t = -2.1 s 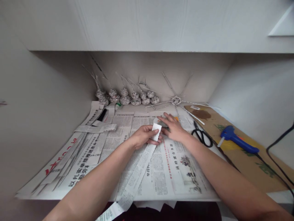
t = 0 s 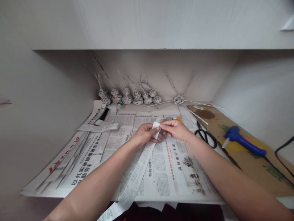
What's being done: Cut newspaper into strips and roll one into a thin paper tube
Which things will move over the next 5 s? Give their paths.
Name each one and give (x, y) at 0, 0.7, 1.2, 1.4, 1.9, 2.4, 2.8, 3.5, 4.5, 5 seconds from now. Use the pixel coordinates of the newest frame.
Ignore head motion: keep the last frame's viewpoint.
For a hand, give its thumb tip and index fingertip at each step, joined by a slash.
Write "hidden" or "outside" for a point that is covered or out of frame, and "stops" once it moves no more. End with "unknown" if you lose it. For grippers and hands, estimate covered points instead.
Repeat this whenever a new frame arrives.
right hand: (159, 125)/(157, 127) (159, 127)/(156, 127) (159, 126)/(156, 127) (159, 125)/(157, 127) (158, 127)/(157, 127) (159, 125)/(157, 127) (159, 126)/(159, 127) (161, 120)/(163, 124) (161, 120)/(161, 125) (160, 124)/(158, 124)

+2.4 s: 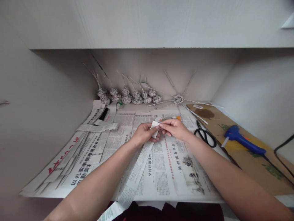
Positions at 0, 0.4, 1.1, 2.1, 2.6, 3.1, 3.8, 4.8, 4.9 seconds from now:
right hand: (159, 125)/(157, 126) (158, 125)/(158, 127) (161, 119)/(163, 123) (160, 120)/(160, 124) (159, 123)/(157, 123) (158, 125)/(157, 128) stops

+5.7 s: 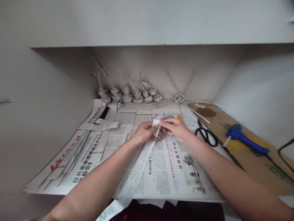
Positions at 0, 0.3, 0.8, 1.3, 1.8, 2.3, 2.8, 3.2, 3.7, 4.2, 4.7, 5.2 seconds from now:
crumpled gray cloth: (170, 117) (170, 117) (170, 117) (170, 117) (170, 117) (167, 120) (165, 122) (165, 123) (166, 123) (166, 116) stops
orange and white plastic packet: (177, 117) (177, 117) (177, 117) (177, 117) (177, 117) (177, 117) (168, 129) (167, 129) (169, 128) (170, 114) stops
right hand: (159, 123)/(159, 125) (158, 123)/(160, 125) (159, 123)/(158, 126) (158, 124)/(159, 126) (157, 124)/(159, 126) (163, 120)/(164, 117) (166, 118)/(167, 121) (169, 124)/(164, 122) (164, 118)/(165, 123) (162, 120)/(158, 119) (160, 122)/(158, 124) (159, 121)/(160, 124)

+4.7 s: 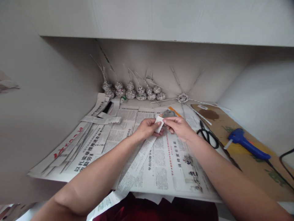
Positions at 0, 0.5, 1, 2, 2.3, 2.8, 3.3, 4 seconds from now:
left hand: (164, 122)/(164, 126) (165, 126)/(165, 127) (165, 124)/(164, 127) (165, 126)/(164, 129) (165, 125)/(164, 129) (165, 123)/(164, 129) (164, 123)/(163, 129) (165, 129)/(163, 130)

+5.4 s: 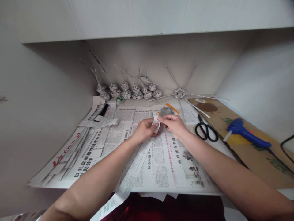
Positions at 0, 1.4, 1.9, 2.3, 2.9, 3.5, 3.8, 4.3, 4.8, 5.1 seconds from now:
orange and white plastic packet: (170, 109) (170, 109) (170, 109) (170, 109) (170, 109) (170, 109) (170, 109) (170, 109) (167, 117) (166, 122)
left hand: (162, 124)/(161, 127) (159, 121)/(159, 125) (160, 121)/(159, 126) (158, 119)/(156, 119) (160, 125)/(158, 117) (159, 122)/(158, 117) (158, 125)/(158, 117) (158, 120)/(159, 124) (156, 120)/(157, 124) (156, 119)/(156, 123)
right hand: (156, 118)/(160, 121) (157, 119)/(158, 120) (157, 116)/(160, 122) (155, 121)/(157, 122) (157, 116)/(160, 124) (156, 118)/(160, 124) (158, 116)/(161, 121) (163, 111)/(161, 118) (169, 114)/(169, 115) (167, 112)/(170, 116)

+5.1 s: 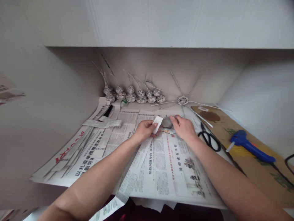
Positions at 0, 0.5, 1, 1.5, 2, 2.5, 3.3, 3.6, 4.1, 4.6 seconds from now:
right hand: (170, 118)/(172, 122) (166, 122)/(168, 117) (169, 118)/(168, 122) (169, 120)/(168, 120) (172, 125)/(168, 114) (167, 123)/(169, 118) (162, 120)/(164, 119) (168, 121)/(168, 116) (166, 125)/(161, 119) (162, 122)/(161, 122)

